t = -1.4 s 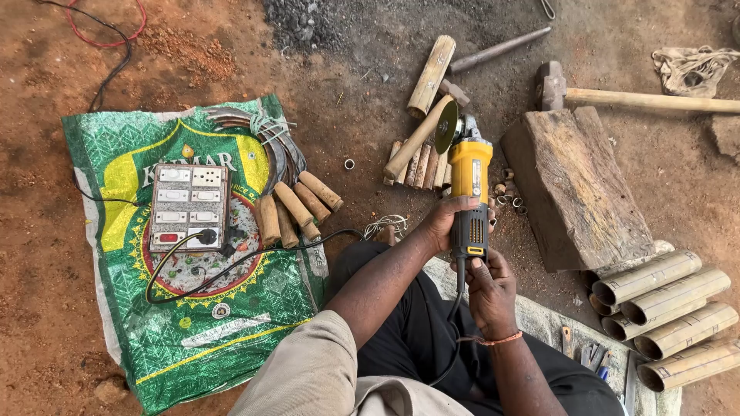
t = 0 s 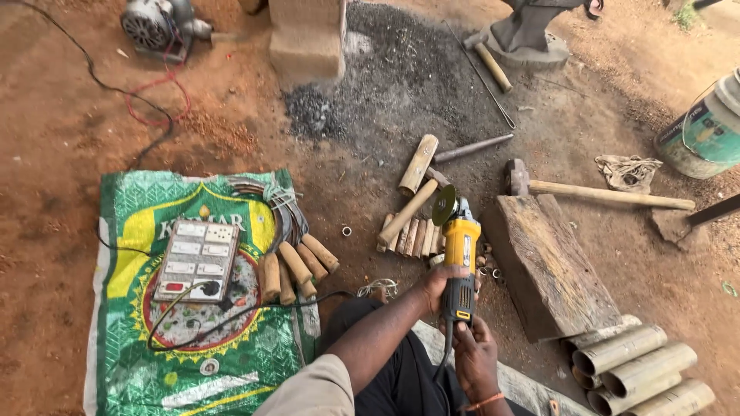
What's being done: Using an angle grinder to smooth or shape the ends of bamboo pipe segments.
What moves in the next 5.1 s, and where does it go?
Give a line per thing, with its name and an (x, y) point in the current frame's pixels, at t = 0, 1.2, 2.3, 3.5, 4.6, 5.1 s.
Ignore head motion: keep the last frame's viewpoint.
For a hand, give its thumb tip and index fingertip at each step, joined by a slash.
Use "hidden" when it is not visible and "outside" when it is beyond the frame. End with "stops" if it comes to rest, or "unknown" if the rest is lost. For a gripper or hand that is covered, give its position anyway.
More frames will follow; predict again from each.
yellow and black angle grinder: (460, 252) (548, 326) (603, 375) (582, 375) (474, 275) (471, 276)
left hand: (466, 271)/(476, 265) (544, 388)/(538, 348) (315, 213)/(378, 187) (352, 205)/(393, 196) (475, 273)/(485, 294) (472, 272)/(482, 291)
right hand: (462, 319)/(461, 310) (534, 335)/(526, 323) (589, 381)/(593, 358) (560, 386)/(579, 376) (479, 298)/(490, 281) (481, 299)/(490, 282)

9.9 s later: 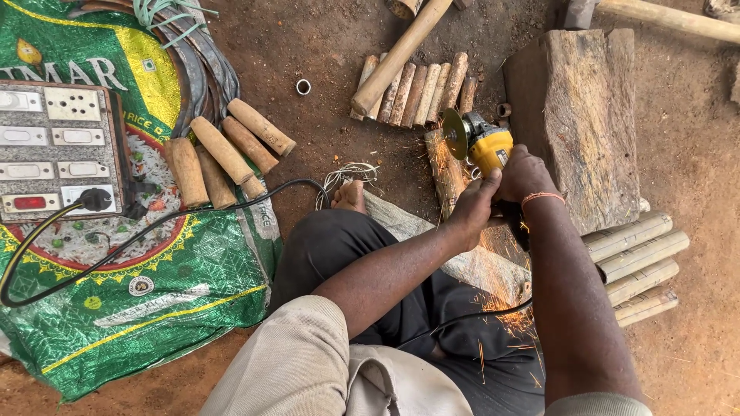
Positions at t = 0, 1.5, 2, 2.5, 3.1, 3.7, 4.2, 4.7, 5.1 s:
yellow and black angle grinder: (494, 157) (493, 154) (493, 155) (522, 156) (510, 160) (506, 156) (487, 153) (486, 153) (493, 153)
left hand: (494, 171)/(501, 182) (492, 170)/(498, 180) (492, 173)/(496, 179) (488, 180)/(455, 185) (453, 199)/(436, 179) (450, 211)/(462, 202) (452, 217)/(472, 206) (469, 227)/(480, 206) (508, 217)/(506, 209)
right hand: (492, 186)/(520, 161) (490, 187)/(521, 156) (491, 181)/(520, 158) (505, 187)/(534, 160) (488, 189)/(526, 168) (491, 189)/(523, 165) (477, 186)/(507, 157) (476, 187)/(508, 156) (483, 188)/(513, 159)

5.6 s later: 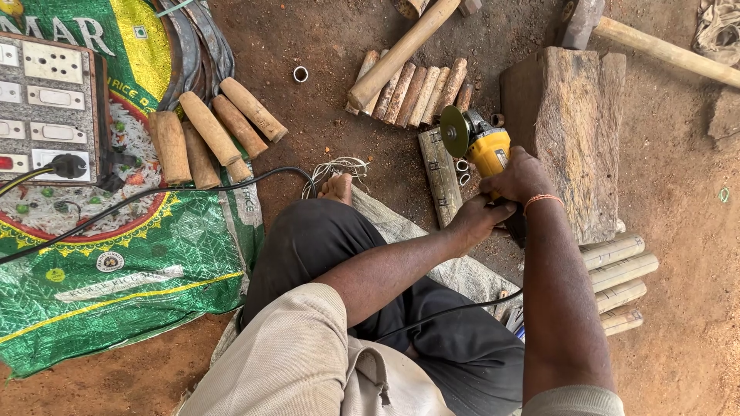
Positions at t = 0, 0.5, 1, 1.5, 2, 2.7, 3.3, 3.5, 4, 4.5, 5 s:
left hand: (513, 205)/(509, 201) (514, 204)/(509, 198) (516, 204)/(510, 200) (516, 203)/(511, 202) (518, 204)/(516, 204) (525, 203)/(521, 204) (524, 204)/(520, 206) (526, 206)/(525, 204) (527, 206)/(526, 206) (527, 206)/(523, 206) (528, 207)/(520, 208)

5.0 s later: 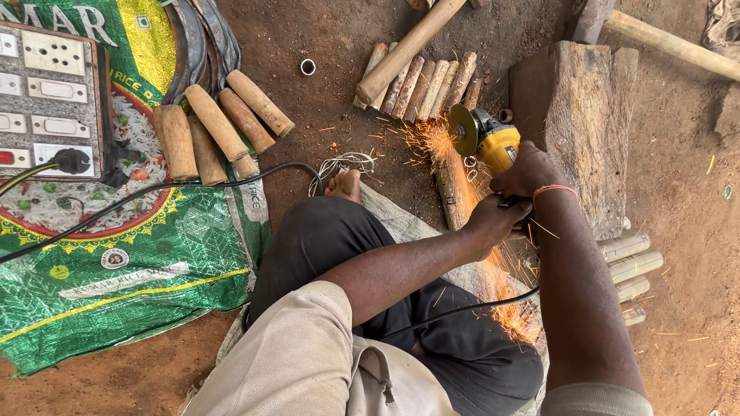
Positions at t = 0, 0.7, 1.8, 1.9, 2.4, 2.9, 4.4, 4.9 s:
yellow and black angle grinder: (501, 154) (502, 154) (513, 150) (529, 156) (537, 223) (506, 232) stops
pale pipe segment with black markings: (451, 180) (451, 180) (451, 180) (451, 180) (451, 180) (446, 153) stops
left hand: (529, 204)/(520, 204) (527, 206)/(522, 204) (533, 215)/(527, 204) (539, 228)/(532, 209) (438, 223)/(433, 213) (439, 132)/(424, 131) (448, 134)/(419, 129) (449, 133)/(420, 130)
right hand: (496, 189)/(524, 157) (496, 189)/(525, 157) (497, 181)/(530, 160) (513, 183)/(546, 156) (516, 245)/(544, 223) (493, 259)/(522, 230) stops

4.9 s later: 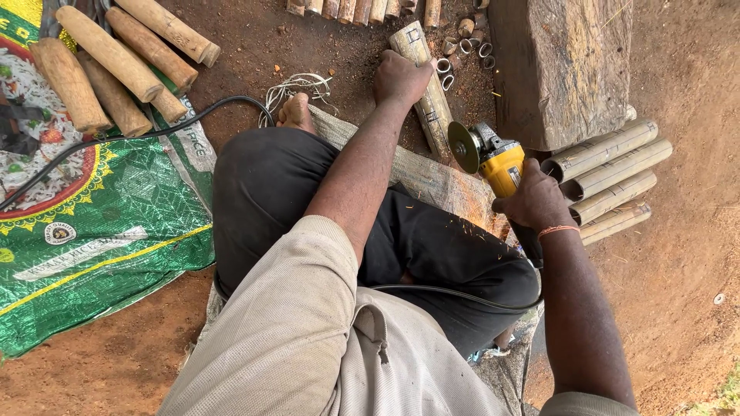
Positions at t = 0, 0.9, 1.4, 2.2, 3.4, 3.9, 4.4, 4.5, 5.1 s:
yellow and black angle grinder: (505, 173) (585, 238) (617, 320) (517, 193) (504, 166) (509, 143) (508, 188) (512, 184) (515, 188)
pale pipe segment with black markings: (425, 91) (436, 77) (436, 77) (414, 91) (420, 80) (426, 46) (441, 101) (441, 99) (430, 101)
left hand: (434, 62)/(400, 62) (453, 124)/(449, 120) (474, 210)/(457, 186) (391, 75)/(385, 69) (430, 52)/(408, 66) (441, 17)/(415, 11) (442, 74)/(428, 82) (446, 81)/(429, 82) (442, 69)/(417, 81)
right hand: (494, 208)/(527, 174) (551, 247)/(578, 224) (580, 318)/(617, 298) (500, 226)/(535, 193) (490, 200)/(526, 163) (498, 178)/(538, 139) (498, 218)/(522, 193) (503, 213)/(533, 191) (502, 223)/(537, 188)

